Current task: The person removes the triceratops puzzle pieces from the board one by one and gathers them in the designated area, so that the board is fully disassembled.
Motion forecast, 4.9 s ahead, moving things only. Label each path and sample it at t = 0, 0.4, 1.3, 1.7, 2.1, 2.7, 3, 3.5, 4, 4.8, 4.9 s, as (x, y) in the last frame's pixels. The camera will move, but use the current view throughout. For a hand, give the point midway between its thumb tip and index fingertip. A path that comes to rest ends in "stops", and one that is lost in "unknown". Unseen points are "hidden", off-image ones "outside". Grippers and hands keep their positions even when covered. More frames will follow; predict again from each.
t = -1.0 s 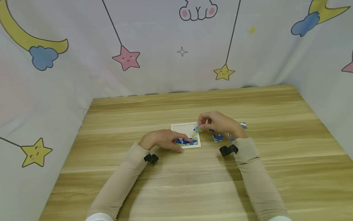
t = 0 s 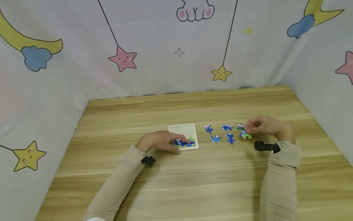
blue and green corner puzzle piece: (177, 142) (177, 142) (177, 142) (177, 142) (177, 142) (173, 142) (174, 141) (174, 137) (194, 124) (215, 145) (216, 147)
left hand: (182, 147) (182, 146) (180, 147) (174, 152) (173, 153) (173, 153) (173, 152) (174, 152) (173, 153) stops
right hand: (242, 132) (241, 135) (219, 121) (192, 125) (172, 134) (171, 139) (172, 138) (174, 134) (193, 121) (211, 141) (211, 143)

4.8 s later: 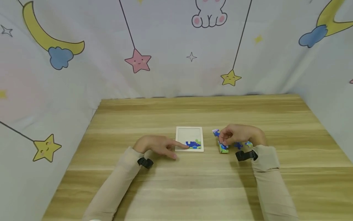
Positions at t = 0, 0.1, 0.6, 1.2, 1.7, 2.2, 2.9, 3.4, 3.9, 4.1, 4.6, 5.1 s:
blue and green corner puzzle piece: (223, 148) (224, 150) (225, 154) stops
dark blue edge puzzle piece: (190, 144) (190, 144) (190, 144) (190, 144) (190, 144) (190, 144) (189, 145) (191, 144) (190, 140) (195, 136) (213, 134) (235, 148)
left hand: (180, 152) (179, 152) (180, 151) (180, 152) (181, 152) (180, 153) (187, 157) (188, 155) (188, 155) (188, 155) (185, 152) (184, 152)
right hand: (219, 144) (219, 146) (221, 149) (221, 148) (196, 137) (188, 141) (188, 143) (188, 143) (191, 138) (194, 135) (211, 132) (230, 144)

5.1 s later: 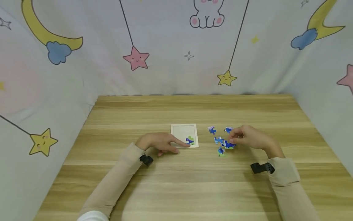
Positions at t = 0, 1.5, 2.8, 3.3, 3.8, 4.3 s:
dark blue edge puzzle piece: (229, 145) (237, 152) stops
blue puzzle piece with green tab: (190, 141) (188, 141) (189, 142) (213, 140) (239, 140) (252, 153)
right hand: (225, 141) (221, 142) (187, 137) (208, 133) (234, 136) (244, 146)

